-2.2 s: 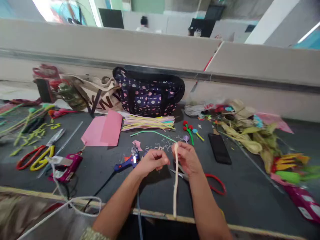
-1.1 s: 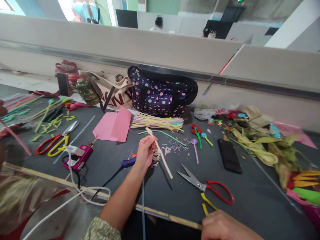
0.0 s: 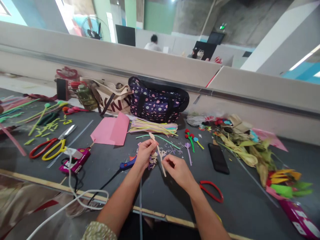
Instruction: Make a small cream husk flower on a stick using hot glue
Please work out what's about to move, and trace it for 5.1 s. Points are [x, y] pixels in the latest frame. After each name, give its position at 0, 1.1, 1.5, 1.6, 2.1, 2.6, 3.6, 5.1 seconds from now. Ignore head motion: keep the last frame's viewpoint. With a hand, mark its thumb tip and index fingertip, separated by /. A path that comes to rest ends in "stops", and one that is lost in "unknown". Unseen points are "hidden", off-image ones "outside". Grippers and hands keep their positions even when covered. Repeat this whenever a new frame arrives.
cream husk flower on a stick: [159, 153] [170, 170] [160, 161] [158, 155] [134, 148] [122, 157] [142, 169] [149, 160]
blue hot glue gun: [129, 164] [129, 164] [129, 164] [129, 164] [129, 164] [135, 164] [160, 166] [174, 160]
left hand: [158, 142]/[158, 146] [171, 157]/[170, 161] [168, 151]/[168, 151] [161, 146]/[162, 147] [128, 134]/[129, 136] [129, 161]/[126, 161] [155, 174]/[155, 170] [156, 149]/[154, 153]
right hand: [163, 161]/[164, 165] [169, 153]/[168, 154] [169, 153]/[169, 154] [173, 151]/[172, 151] [156, 173]/[153, 171] [144, 183]/[141, 182] [153, 173]/[152, 161] [167, 164]/[166, 168]

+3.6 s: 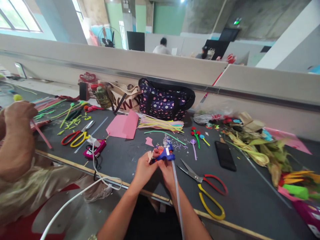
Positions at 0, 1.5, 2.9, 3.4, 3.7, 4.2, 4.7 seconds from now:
cream husk flower on a stick: [150, 157] [156, 150] stops
blue hot glue gun: [166, 155] [178, 150] stops
left hand: [161, 161]/[161, 158] [162, 140]/[161, 144] stops
right hand: [159, 160]/[159, 151] [172, 153]/[171, 158] stops

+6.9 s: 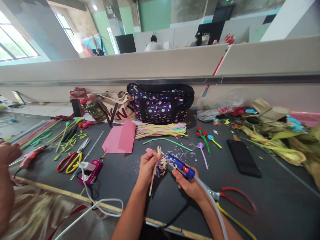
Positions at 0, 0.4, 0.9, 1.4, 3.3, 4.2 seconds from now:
cream husk flower on a stick: [154, 169] [154, 169] [154, 162] [150, 163] [151, 163] [164, 169]
blue hot glue gun: [180, 166] [179, 166] [185, 156] [179, 154] [174, 154] [185, 153]
left hand: [160, 155]/[159, 160] [159, 154]/[158, 159] [155, 151]/[156, 154] [155, 149]/[154, 152] [156, 150]/[156, 152] [170, 157]/[168, 158]
right hand: [173, 172]/[175, 175] [172, 172]/[175, 174] [175, 161]/[176, 158] [176, 158]/[178, 158] [177, 160]/[176, 157] [173, 157]/[177, 154]

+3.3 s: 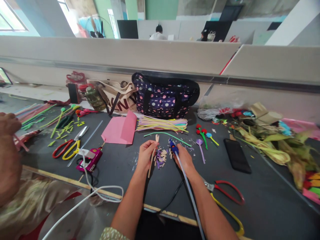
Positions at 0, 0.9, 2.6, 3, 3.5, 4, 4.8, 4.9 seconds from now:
cream husk flower on a stick: [153, 155] [165, 161] [166, 163] [167, 163] [168, 162] [168, 162] [160, 155] [157, 153]
blue hot glue gun: [174, 148] [186, 147] hidden [191, 147] [191, 147] [191, 146] [194, 148] [193, 148]
left hand: [159, 142]/[158, 145] [172, 150]/[169, 151] [174, 154]/[172, 156] [175, 154]/[172, 156] [174, 155]/[172, 157] [175, 154]/[173, 157] [164, 144]/[162, 147] [160, 143]/[159, 145]

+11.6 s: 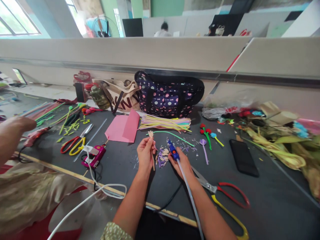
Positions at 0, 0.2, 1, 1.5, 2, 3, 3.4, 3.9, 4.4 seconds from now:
cream husk flower on a stick: [152, 149] [152, 150] [152, 150] [152, 150] [156, 152] [169, 155] stops
blue hot glue gun: hidden hidden [174, 152] [171, 153] [179, 148] [191, 149] [188, 149] stops
small cream husk petal: hidden hidden hidden hidden [170, 153] [177, 152] stops
left hand: [153, 139]/[152, 140] [153, 138]/[152, 140] [153, 138]/[152, 139] [154, 139]/[153, 140] [160, 141]/[159, 142] [173, 152]/[171, 156] stops

